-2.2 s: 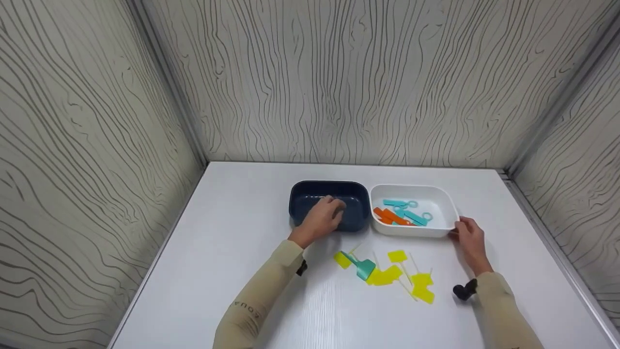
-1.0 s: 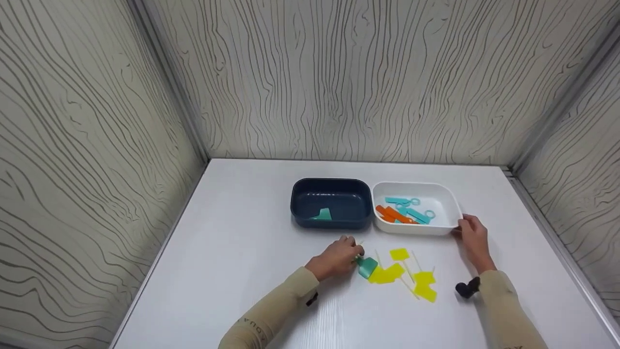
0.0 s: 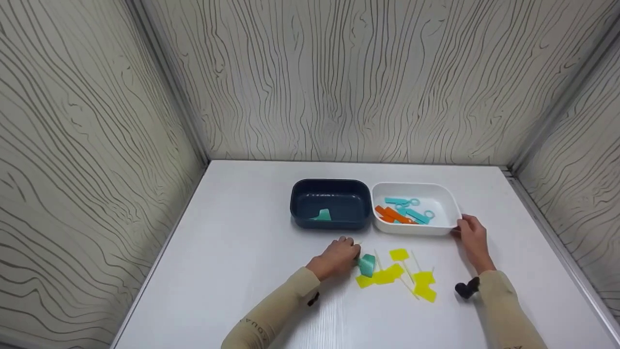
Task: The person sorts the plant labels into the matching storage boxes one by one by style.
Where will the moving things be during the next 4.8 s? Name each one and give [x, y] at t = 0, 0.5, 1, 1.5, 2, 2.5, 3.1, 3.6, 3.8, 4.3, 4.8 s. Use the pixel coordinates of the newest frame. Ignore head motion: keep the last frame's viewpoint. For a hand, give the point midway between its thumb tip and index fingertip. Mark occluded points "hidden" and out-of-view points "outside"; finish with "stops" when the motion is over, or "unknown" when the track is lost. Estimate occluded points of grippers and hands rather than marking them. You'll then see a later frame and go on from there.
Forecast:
green plant label: [366, 264] [362, 259] [359, 245] [348, 217] [343, 207] [343, 197] [339, 210] [337, 216] stops
left hand: [362, 267] [361, 266] [360, 256] [349, 230] [344, 219] [344, 208] [344, 204] [346, 210] [351, 217] [359, 235] [360, 249]

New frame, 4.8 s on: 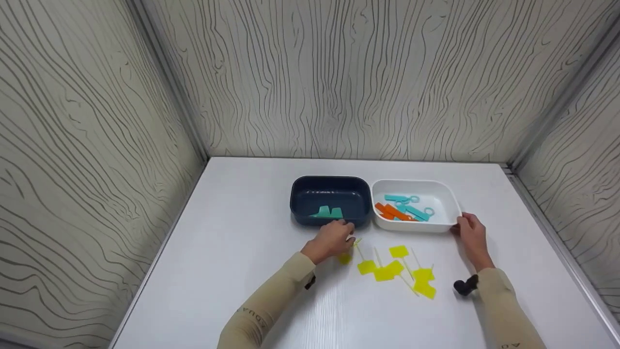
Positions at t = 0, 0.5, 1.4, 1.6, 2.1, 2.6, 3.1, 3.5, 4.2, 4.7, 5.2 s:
yellow plant label: [345, 257] [355, 246] [354, 248] [354, 248] [351, 245] [352, 236] [345, 215] [339, 202] [333, 191] [322, 209] [322, 209]
left hand: [360, 246] [360, 254] [354, 253] [354, 253] [352, 252] [352, 245] [346, 223] [341, 210] [335, 199] [337, 199] [351, 214]

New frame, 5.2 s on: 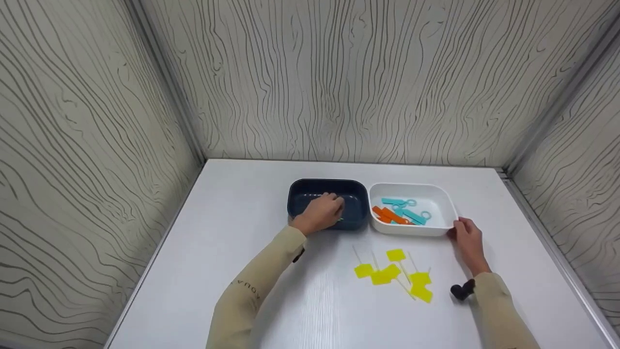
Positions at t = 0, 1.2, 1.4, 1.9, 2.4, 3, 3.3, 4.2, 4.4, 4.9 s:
yellow plant label: [363, 270] [363, 270] [363, 270] [365, 269] [366, 264] [364, 258] [362, 249] [352, 211] [347, 208] [338, 218]
left hand: [349, 217] [369, 260] [369, 264] [367, 267] [364, 264] [361, 259] [358, 254] [349, 219] [346, 215] [342, 206]

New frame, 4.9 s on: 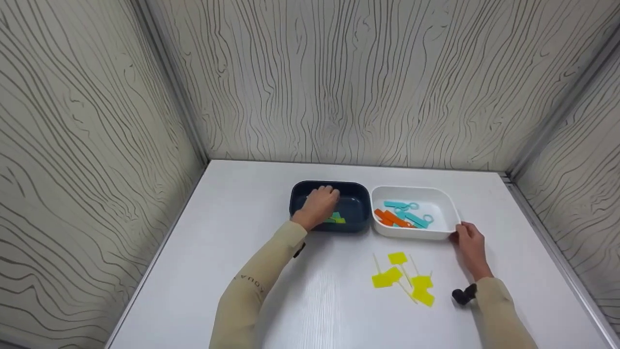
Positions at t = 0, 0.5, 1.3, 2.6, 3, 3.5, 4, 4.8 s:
yellow plant label: [382, 280] [382, 280] [382, 280] [386, 281] [386, 282] [378, 275] [362, 244] [338, 208]
left hand: [344, 208] [347, 213] [379, 249] [394, 289] [392, 289] [386, 279] [367, 252] [344, 214]

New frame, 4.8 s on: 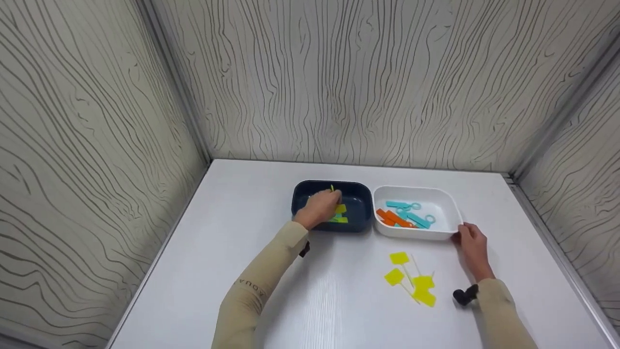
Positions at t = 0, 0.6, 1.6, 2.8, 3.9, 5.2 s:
yellow plant label: [340, 207] [326, 214] hidden [329, 217] stops
left hand: [346, 213] [339, 208] [363, 225] [406, 278] stops

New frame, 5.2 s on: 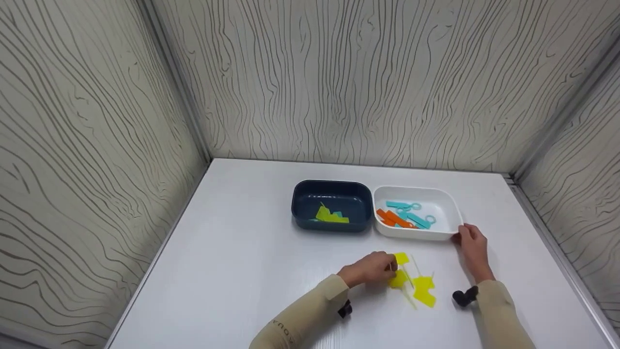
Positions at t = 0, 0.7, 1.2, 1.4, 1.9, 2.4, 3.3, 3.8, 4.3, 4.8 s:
yellow plant label: [399, 279] [376, 240] [350, 207] [346, 204] [337, 213] stops
left hand: [402, 281] [381, 245] [354, 214] [348, 210] [345, 209] [353, 214] [394, 254] [416, 285] [425, 296] [422, 289]

